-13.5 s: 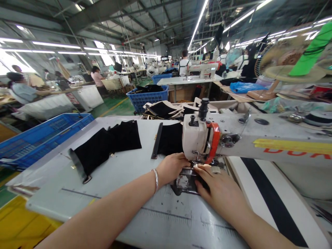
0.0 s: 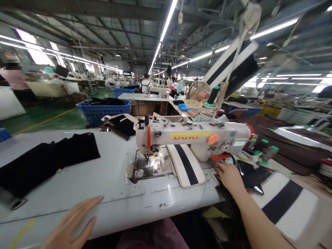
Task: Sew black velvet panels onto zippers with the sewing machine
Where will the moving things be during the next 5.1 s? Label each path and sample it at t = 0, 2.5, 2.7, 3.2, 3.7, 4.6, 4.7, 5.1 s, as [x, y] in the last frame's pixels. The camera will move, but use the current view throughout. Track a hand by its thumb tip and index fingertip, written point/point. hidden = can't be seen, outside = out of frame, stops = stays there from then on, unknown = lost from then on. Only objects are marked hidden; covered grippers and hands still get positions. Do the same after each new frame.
black velvet panel with zipper: [26, 169] [26, 169] [26, 169] [4, 146] [119, 187] [127, 203] [129, 202] [131, 201]
beige panel with black-striped white face: [186, 165] [150, 193] [148, 188] [149, 188] [153, 194] [157, 200] stops
right hand: [219, 168]/[216, 165] [157, 193]/[153, 184] [149, 183]/[147, 173] [149, 185]/[148, 173] [150, 182]/[147, 173] [147, 181]/[146, 170] [147, 182]/[147, 169] [147, 181]/[147, 167]

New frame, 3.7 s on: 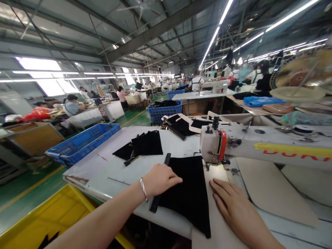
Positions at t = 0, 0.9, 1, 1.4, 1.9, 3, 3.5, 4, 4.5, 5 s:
black velvet panel with zipper: [184, 190] [190, 210] [192, 211] [193, 211] [191, 210] [191, 200] [195, 213] stops
beige panel with black-striped white face: [217, 211] [227, 227] [228, 227] [230, 232] [228, 234] [224, 213] [224, 205] [223, 198] [228, 227] [228, 227]
left hand: [183, 181]/[182, 181] [206, 173]/[204, 173] [206, 172]/[204, 173] [205, 168]/[204, 171] [209, 187]/[212, 178] [209, 232]/[217, 223] [217, 147]/[218, 147] [204, 157]/[209, 157] [205, 228]/[206, 228] [212, 163]/[219, 148]
right hand: [215, 197]/[210, 183] [213, 196]/[210, 180] [213, 196]/[211, 180] [213, 195]/[211, 177] [212, 196]/[211, 179] [231, 248]/[222, 230] unknown

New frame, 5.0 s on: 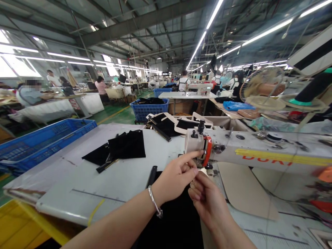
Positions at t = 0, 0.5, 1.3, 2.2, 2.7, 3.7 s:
pink thread snips: hidden hidden [327, 215] [263, 222] [228, 226] [219, 194]
left hand: [197, 171]/[203, 154] [195, 175]/[196, 164] [189, 182]/[200, 172] [201, 207]/[203, 212] [211, 211]/[213, 212] [199, 187]/[199, 188]
right hand: [196, 170]/[195, 174] [196, 170]/[197, 175] [202, 170]/[204, 179] unknown

